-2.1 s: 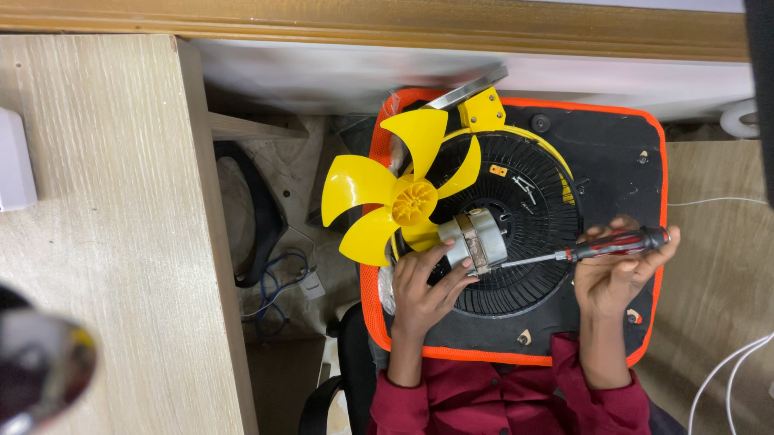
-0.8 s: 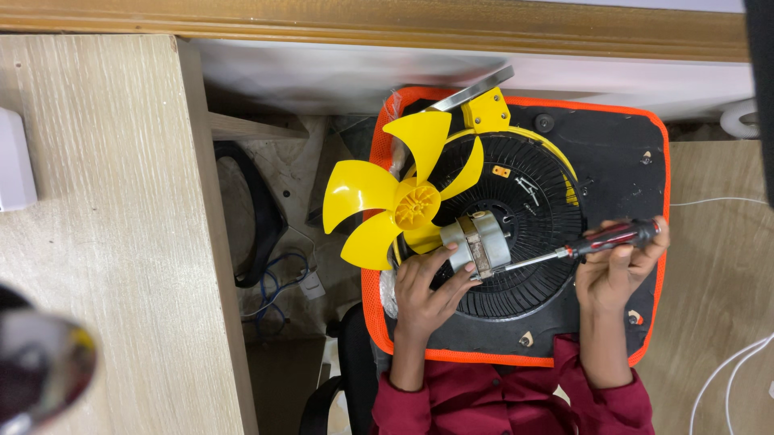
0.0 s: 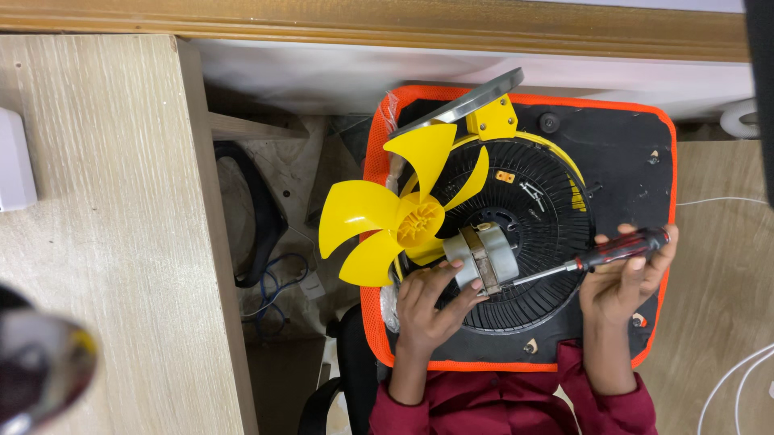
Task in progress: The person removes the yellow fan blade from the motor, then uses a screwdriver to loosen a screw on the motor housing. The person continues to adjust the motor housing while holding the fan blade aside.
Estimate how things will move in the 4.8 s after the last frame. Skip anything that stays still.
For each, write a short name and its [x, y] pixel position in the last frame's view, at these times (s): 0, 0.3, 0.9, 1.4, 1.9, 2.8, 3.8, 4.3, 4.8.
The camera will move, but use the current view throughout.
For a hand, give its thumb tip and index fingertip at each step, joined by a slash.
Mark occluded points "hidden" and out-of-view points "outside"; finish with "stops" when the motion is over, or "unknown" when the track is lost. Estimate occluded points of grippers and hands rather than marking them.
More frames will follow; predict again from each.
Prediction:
red and black screwdriver: [596, 257] [586, 260] [621, 270] [622, 259] [601, 262] stops
fan motor with yellow blades: [479, 257] [466, 261] [505, 265] [505, 256] [485, 261] [490, 261] stops
left hand: [484, 298]/[479, 284] [474, 300]/[468, 286] [499, 295]/[511, 291] [509, 293]/[509, 277] [492, 300]/[486, 287] [492, 302]/[493, 288] [492, 303]/[492, 286] [490, 299]/[493, 284] [489, 304]/[492, 304]
right hand: [639, 260]/[663, 233] [630, 261]/[661, 238] [661, 276]/[695, 250] [665, 267]/[695, 242] [644, 263]/[679, 235] [650, 274]/[680, 237] [645, 264]/[670, 231] [655, 267]/[678, 236] [652, 258]/[681, 232]

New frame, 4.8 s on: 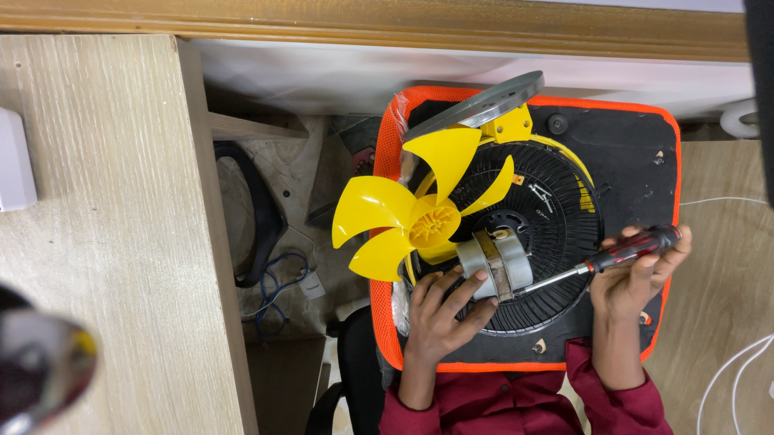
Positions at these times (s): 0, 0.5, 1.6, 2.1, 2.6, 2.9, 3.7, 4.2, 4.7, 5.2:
red and black screwdriver: [605, 259] [604, 257] [612, 263] [607, 260] [608, 261] [610, 262] [624, 266] stops
fan motor with yellow blades: [492, 263] [492, 264] [492, 261] [492, 262] [492, 262] [493, 262] [510, 263] stops
left hand: [489, 304]/[492, 304] [487, 301]/[488, 303] [491, 299]/[487, 300] [491, 301]/[489, 303] [491, 300]/[489, 302] [491, 301]/[489, 302] [499, 296]/[504, 289] stops
right hand: [651, 256]/[680, 230] [647, 255]/[673, 232] [662, 270]/[671, 242] [656, 256]/[681, 236] [654, 263]/[682, 241] [659, 270]/[682, 239] [673, 272]/[692, 247] [666, 267]/[696, 247] stops

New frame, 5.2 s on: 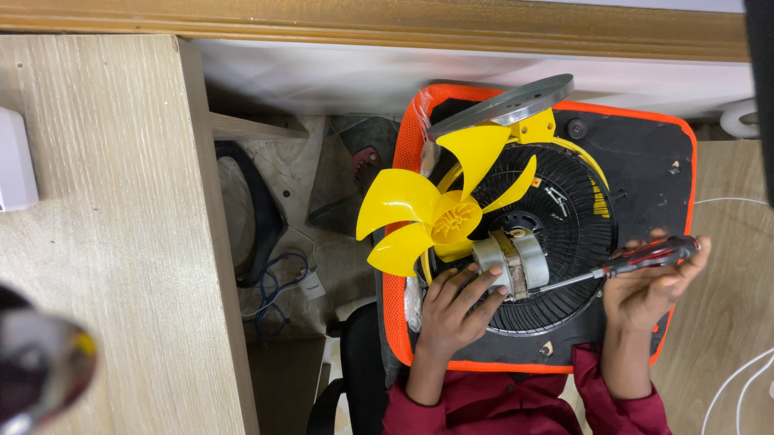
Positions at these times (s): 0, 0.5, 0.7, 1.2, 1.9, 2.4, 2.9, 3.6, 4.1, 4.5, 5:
red and black screwdriver: [622, 266] [608, 257] [608, 258] [611, 248] [606, 250] [598, 246] [603, 250] [613, 255] stops
fan motor with yellow blades: [508, 263] [499, 261] [498, 261] [502, 254] [493, 251] [491, 251] [489, 253] [500, 253] stops
left hand: [498, 295]/[501, 289] [490, 292]/[492, 287] [489, 293]/[491, 288] [494, 288]/[498, 280] [484, 286]/[490, 279] [481, 286]/[487, 279] [482, 288]/[487, 280] [490, 288]/[496, 280] stops
right hand: [667, 274]/[694, 249] [648, 258]/[671, 233] [650, 255]/[673, 228] [652, 247]/[675, 222] [652, 257]/[677, 230] [642, 243]/[670, 220] [643, 252]/[669, 224] [664, 259]/[691, 231] [662, 260]/[683, 231] [665, 258]/[680, 233] [663, 248]/[672, 231]

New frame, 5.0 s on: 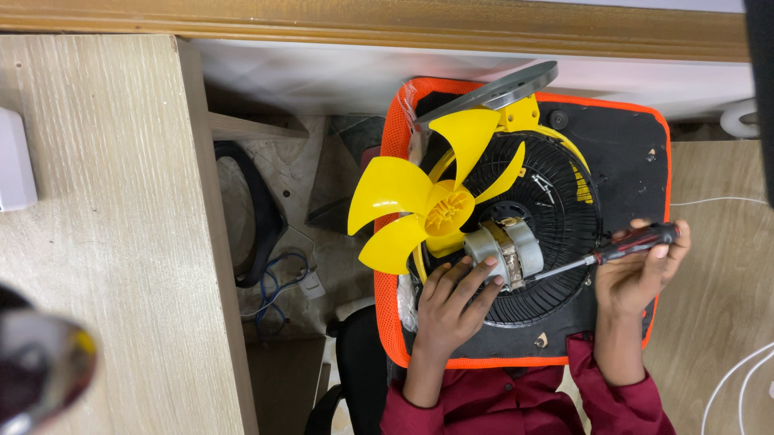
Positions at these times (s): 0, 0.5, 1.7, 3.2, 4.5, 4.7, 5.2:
red and black screwdriver: [610, 251] [610, 249] [625, 252] [591, 244] [588, 243] stops
fan motor with yellow blades: [502, 253] [501, 253] [515, 253] [484, 252] stops
left hand: [492, 287]/[497, 278] [491, 286]/[496, 277] [505, 288]/[509, 278] [477, 291]/[482, 286] [471, 291]/[479, 285] [471, 291]/[479, 285] [479, 293]/[477, 282]
right hand: [661, 247]/[670, 229] [660, 250]/[670, 228] [665, 254]/[692, 232] [634, 243]/[653, 213] [631, 239]/[650, 213] stops

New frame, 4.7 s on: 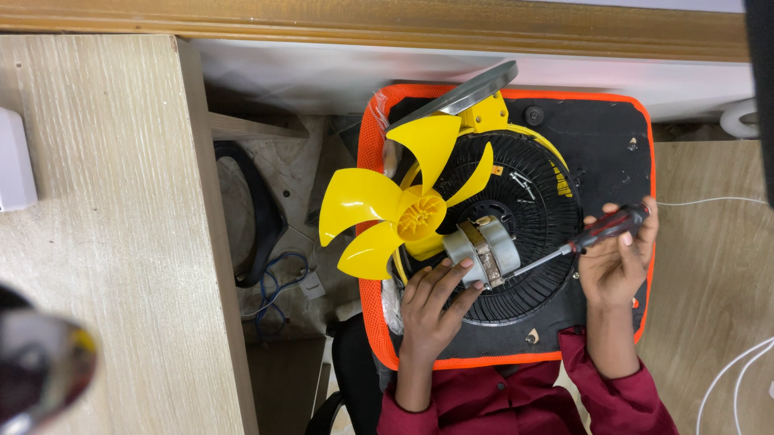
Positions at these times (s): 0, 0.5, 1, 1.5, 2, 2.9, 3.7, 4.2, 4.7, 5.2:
red and black screwdriver: [585, 239] [586, 238] [586, 240] [583, 241] [585, 242] [590, 243] [586, 240] [588, 246] [588, 260] [618, 264]
fan motor with yellow blades: [479, 250] [480, 250] [480, 250] [480, 250] [481, 250] [480, 250] [480, 250] [476, 252] [471, 265] [487, 258]
left hand: [470, 289]/[478, 283] [478, 291]/[476, 280] [482, 293]/[473, 279] [481, 292]/[471, 279] [482, 292]/[470, 277] [479, 290]/[471, 279] [480, 290]/[472, 279] [476, 291]/[469, 284] [469, 303]/[463, 293] [483, 298]/[478, 286]
right hand: [626, 237]/[647, 209] [626, 236]/[648, 209] [631, 234]/[650, 208] [621, 233]/[647, 208] [631, 236]/[643, 214] [633, 244]/[661, 211] [620, 241]/[655, 206] [629, 241]/[659, 215] [624, 263]/[662, 233] [671, 268]/[708, 241]

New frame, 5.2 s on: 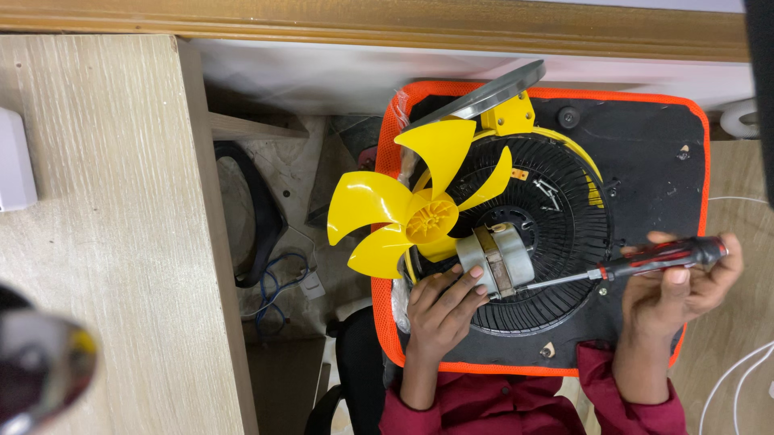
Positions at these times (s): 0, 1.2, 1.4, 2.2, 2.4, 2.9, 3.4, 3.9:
red and black screwdriver: [625, 267] [619, 264] [616, 260] [602, 261] [595, 256] [591, 264] [582, 268] [594, 270]
fan motor with yellow blades: [492, 260] [492, 266] [491, 266] [480, 270] [481, 270] [475, 278] [462, 286] [475, 284]
left hand: [488, 299]/[484, 288] [489, 305]/[485, 295] [489, 305]/[484, 295] [478, 310]/[472, 300] [480, 308]/[474, 300] [472, 317]/[467, 312] [461, 326]/[456, 320] [472, 319]/[468, 312]
right hand: [679, 271]/[717, 244] [664, 267]/[692, 240] [663, 261]/[689, 233] [651, 263]/[676, 229] [640, 250]/[667, 221] [638, 259]/[663, 227] [625, 264]/[649, 230] [638, 270]/[665, 237]

